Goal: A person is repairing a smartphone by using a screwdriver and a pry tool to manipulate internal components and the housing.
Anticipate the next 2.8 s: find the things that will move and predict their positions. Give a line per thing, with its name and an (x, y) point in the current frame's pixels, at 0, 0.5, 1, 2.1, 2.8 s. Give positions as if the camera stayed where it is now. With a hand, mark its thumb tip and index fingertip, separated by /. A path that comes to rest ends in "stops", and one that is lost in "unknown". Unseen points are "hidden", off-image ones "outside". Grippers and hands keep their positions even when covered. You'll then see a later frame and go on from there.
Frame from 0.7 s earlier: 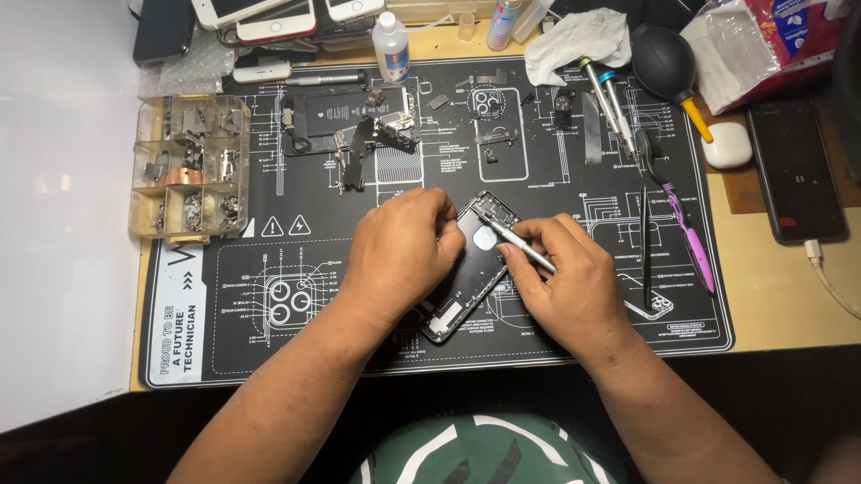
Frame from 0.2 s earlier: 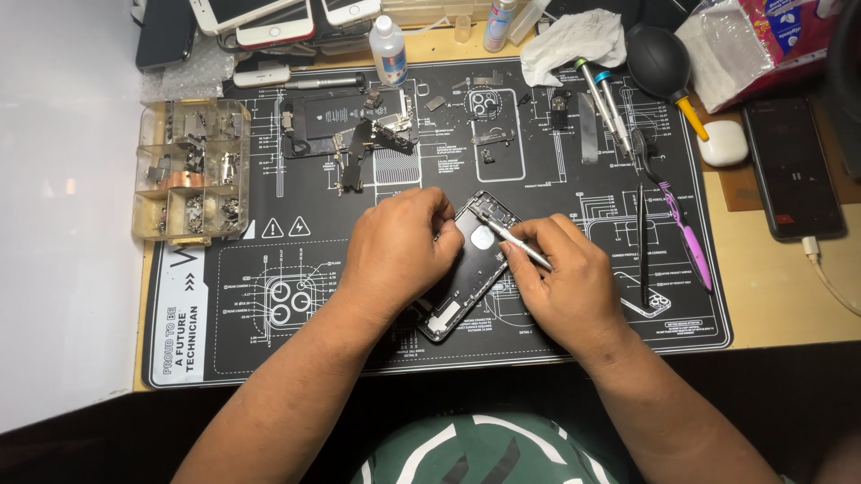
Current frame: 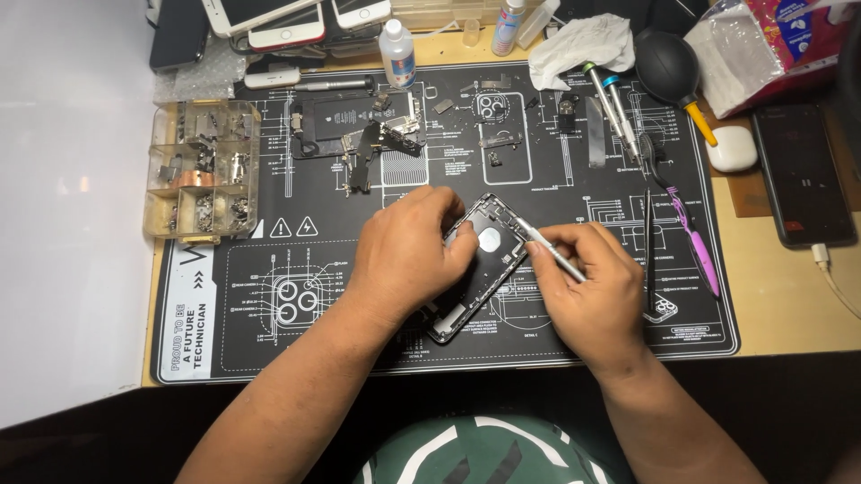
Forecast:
silver pen-shaped pry tool: (549, 249) (551, 249) (551, 248) (546, 249) (526, 133)
right hand: (536, 241)/(540, 239) (537, 240)/(542, 238) (537, 242)/(543, 237) (534, 242)/(540, 234) (524, 139)/(527, 133)

